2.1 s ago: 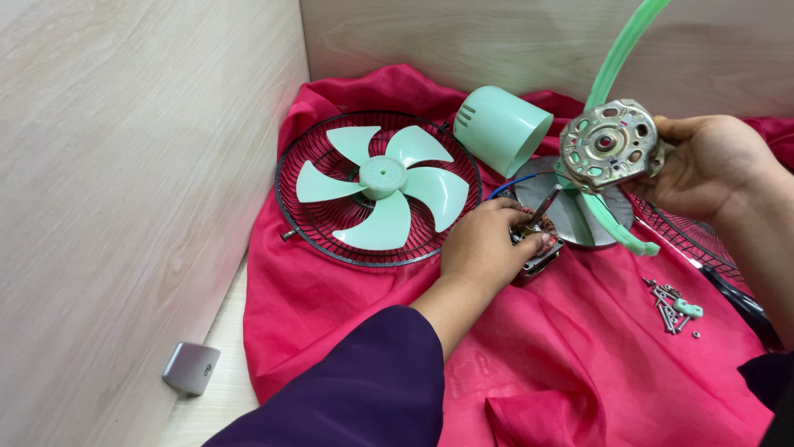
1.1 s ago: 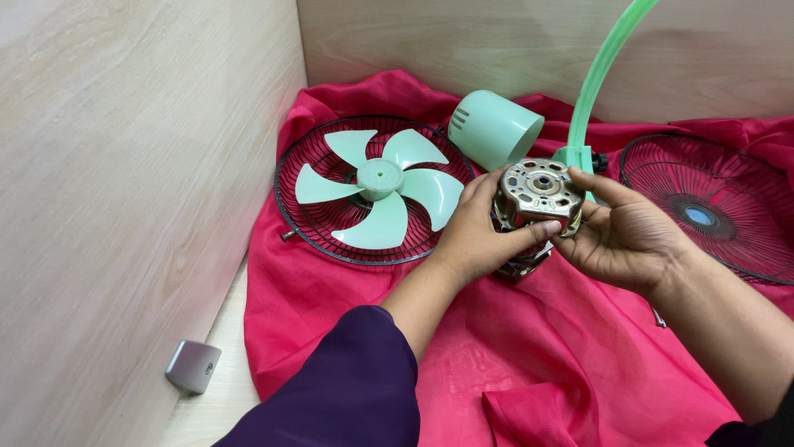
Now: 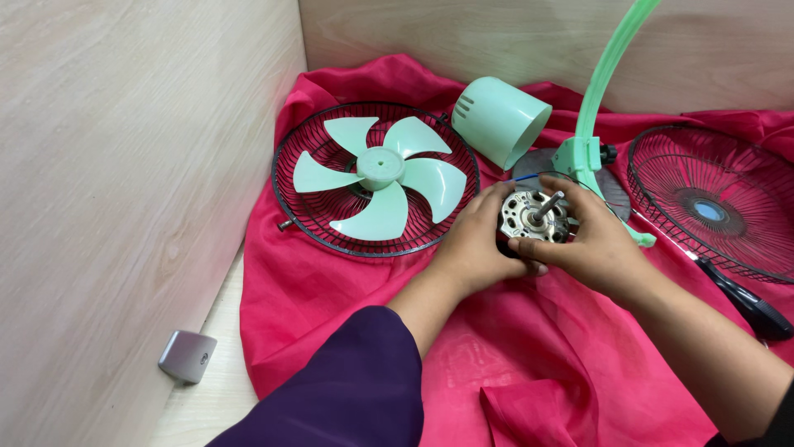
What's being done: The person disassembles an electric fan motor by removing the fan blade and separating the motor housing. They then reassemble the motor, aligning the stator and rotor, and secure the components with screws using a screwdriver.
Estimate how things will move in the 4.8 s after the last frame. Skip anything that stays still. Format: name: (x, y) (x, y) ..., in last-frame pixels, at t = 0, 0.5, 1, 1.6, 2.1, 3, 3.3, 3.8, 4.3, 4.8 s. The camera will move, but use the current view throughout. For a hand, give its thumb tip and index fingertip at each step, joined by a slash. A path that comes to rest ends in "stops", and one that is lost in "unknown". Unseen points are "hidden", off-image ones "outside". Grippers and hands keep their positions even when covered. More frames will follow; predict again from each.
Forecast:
left hand: (541, 270)/(509, 176) (526, 269)/(473, 197) (515, 263)/(481, 205) (513, 267)/(489, 206) (499, 241)/(483, 203) (485, 234)/(483, 210) (483, 232)/(486, 216) (488, 228)/(488, 225) (490, 239)/(489, 215) (491, 236)/(490, 220)
right hand: (519, 245)/(542, 179) (514, 245)/(537, 187) (508, 257)/(546, 189) (511, 260)/(543, 190) (511, 260)/(539, 186) (520, 266)/(536, 189) stops

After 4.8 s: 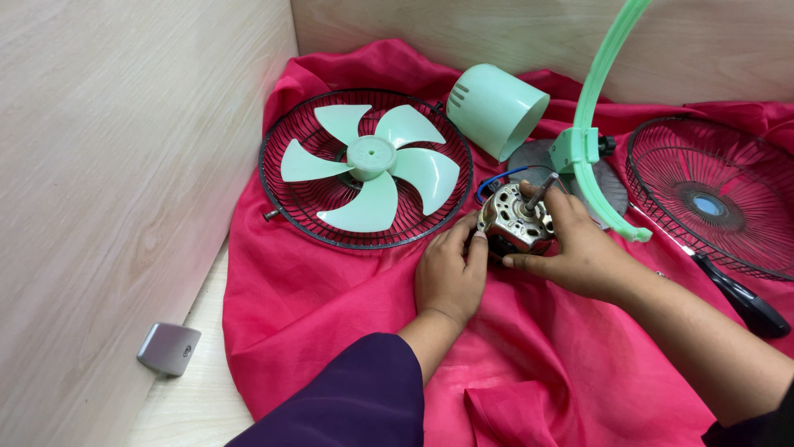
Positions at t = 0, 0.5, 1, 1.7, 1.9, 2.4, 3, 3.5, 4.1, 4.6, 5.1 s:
perforated metal motor end cover: (520, 215) (524, 216) (546, 213) (545, 219) stops
fan motor body with shaft and wires: (505, 242) (514, 242) (529, 255) (518, 262) stops
left hand: (481, 234)/(480, 217) (531, 231)/(483, 189) (559, 234)/(548, 166) (552, 264)/(536, 190) (551, 264)/(538, 190) (549, 266)/(537, 189) (547, 263)/(535, 183) (545, 269)/(533, 181) (552, 266)/(531, 187) stops
right hand: (509, 264)/(530, 181) (519, 261)/(528, 184) (520, 266)/(560, 177) (621, 266)/(611, 247) (665, 277)/(656, 262) (645, 284)/(655, 271) (616, 276)/(621, 266) (564, 243)/(554, 243) (565, 240)/(555, 239) (629, 273)/(634, 268) (664, 268)/(670, 256)

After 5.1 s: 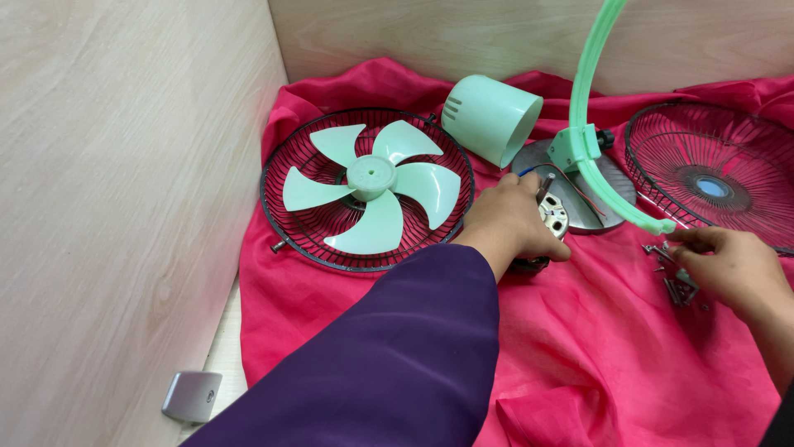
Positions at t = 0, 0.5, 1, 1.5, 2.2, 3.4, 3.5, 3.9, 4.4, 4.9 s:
long silver screw: hidden (619, 266) (617, 256) (614, 245) (588, 209) (587, 226) (589, 227) (584, 228) hidden hidden
left hand: (561, 260)/(531, 184) (564, 258)/(533, 182) (557, 261)/(531, 184) (557, 259)/(531, 182) (561, 262)/(531, 186) (565, 262)/(535, 188) (566, 262)/(536, 187) (565, 265)/(536, 189) (562, 267)/(538, 191) (560, 269)/(541, 200)
right hand: (676, 249)/(680, 236) (662, 240)/(669, 232) (608, 266)/(625, 264) (612, 254)/(607, 250) (571, 213)/(581, 200) (577, 208)/(563, 213) (580, 209)/(567, 211) (581, 211)/(570, 211) (578, 208)/(561, 221) (580, 211)/(565, 223)

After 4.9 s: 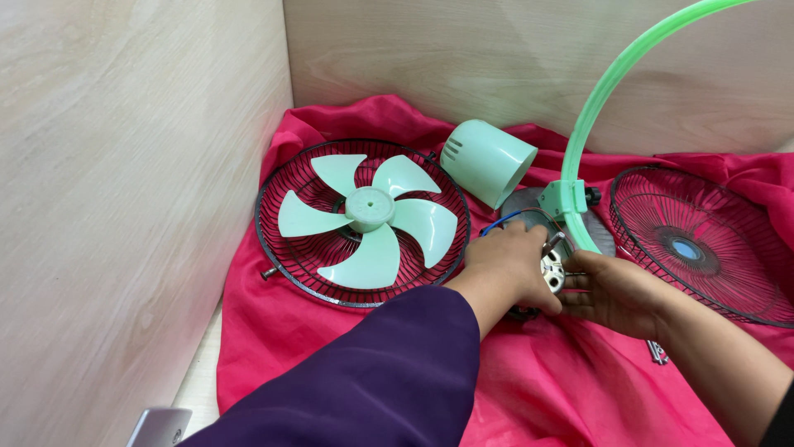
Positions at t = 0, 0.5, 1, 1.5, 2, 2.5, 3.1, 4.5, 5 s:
perforated metal motor end cover: (551, 271) (549, 268) (552, 266) (549, 252) (545, 255) (543, 252) (541, 256) (537, 264) (535, 255)
left hand: (550, 315)/(535, 245) (557, 311)/(533, 239) (566, 300)/(535, 239) (571, 274)/(538, 231) (565, 278)/(526, 214) (557, 269)/(517, 214) (553, 272)/(521, 215) (540, 298)/(547, 219) (544, 286)/(527, 218)
right hand: (569, 260)/(553, 270) (569, 261)/(554, 267) (570, 269)/(557, 273) (598, 314)/(601, 303) (597, 336)/(607, 316) (637, 326)/(645, 315) (631, 304)/(643, 299) (554, 303)/(542, 305) (551, 303)/(540, 302)

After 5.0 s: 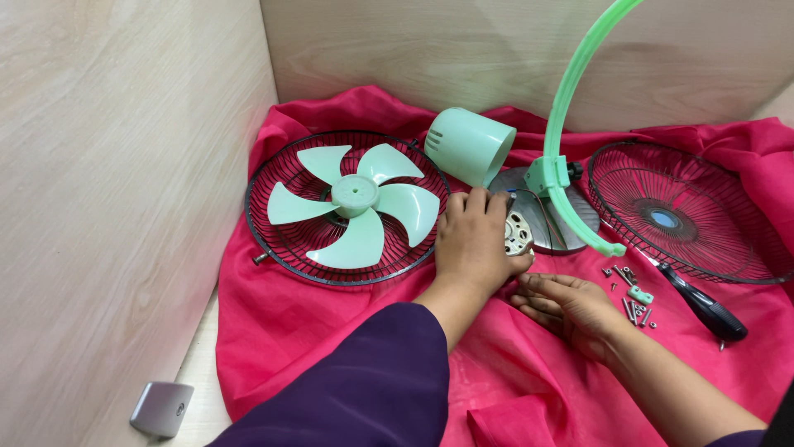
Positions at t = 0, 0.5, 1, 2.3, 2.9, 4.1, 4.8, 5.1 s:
perforated metal motor end cover: (516, 233) (511, 242) (503, 235) (495, 233) stops
fan motor body with shaft and wires: (511, 274) (491, 272) (496, 263) (480, 262) stops
left hand: (525, 262)/(506, 197) (493, 279)/(537, 181) (502, 271)/(490, 169) (495, 282)/(502, 285) (489, 285)/(497, 284) (495, 282)/(502, 282) (493, 282)/(502, 287) (487, 277)/(498, 281)
right hand: (536, 280)/(525, 281) (541, 274)/(529, 274) (538, 278)/(529, 269) (519, 280)/(511, 266) (517, 280)/(509, 266) (521, 281)/(511, 266) (507, 281)/(504, 268) (504, 277)/(502, 266)

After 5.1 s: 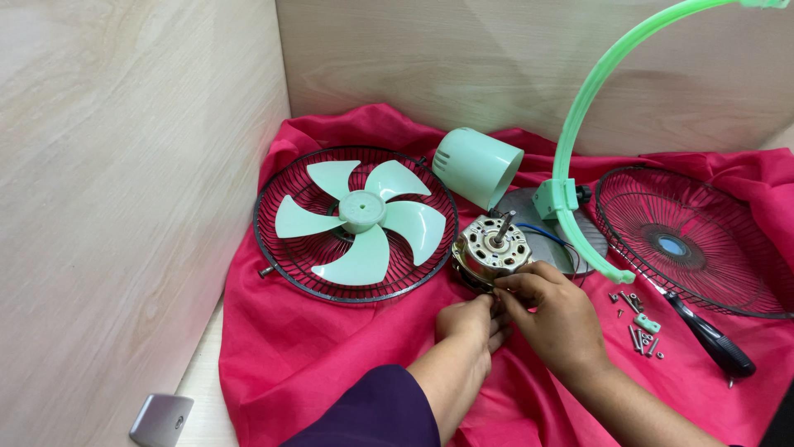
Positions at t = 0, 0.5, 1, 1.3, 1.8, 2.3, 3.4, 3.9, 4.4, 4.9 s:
black-handled screwdriver: (700, 327) (700, 327) (700, 327) (700, 327) (720, 338) (710, 332) (671, 265) (620, 241) (616, 234) (587, 230)
left hand: (488, 292)/(499, 297) (500, 280)/(497, 293) (499, 276)/(498, 289) (493, 273)/(493, 291) (492, 274)/(490, 291) (498, 273)/(495, 291) (490, 272)/(491, 286) stops
right hand: (502, 294)/(501, 282) (581, 267)/(570, 261) (687, 283)/(683, 280) (665, 318)/(661, 305) (681, 348)/(679, 306) (667, 335)/(672, 304) (641, 204)/(679, 152) (590, 191)/(616, 137) (580, 186)/(601, 134) (563, 184)/(599, 110)

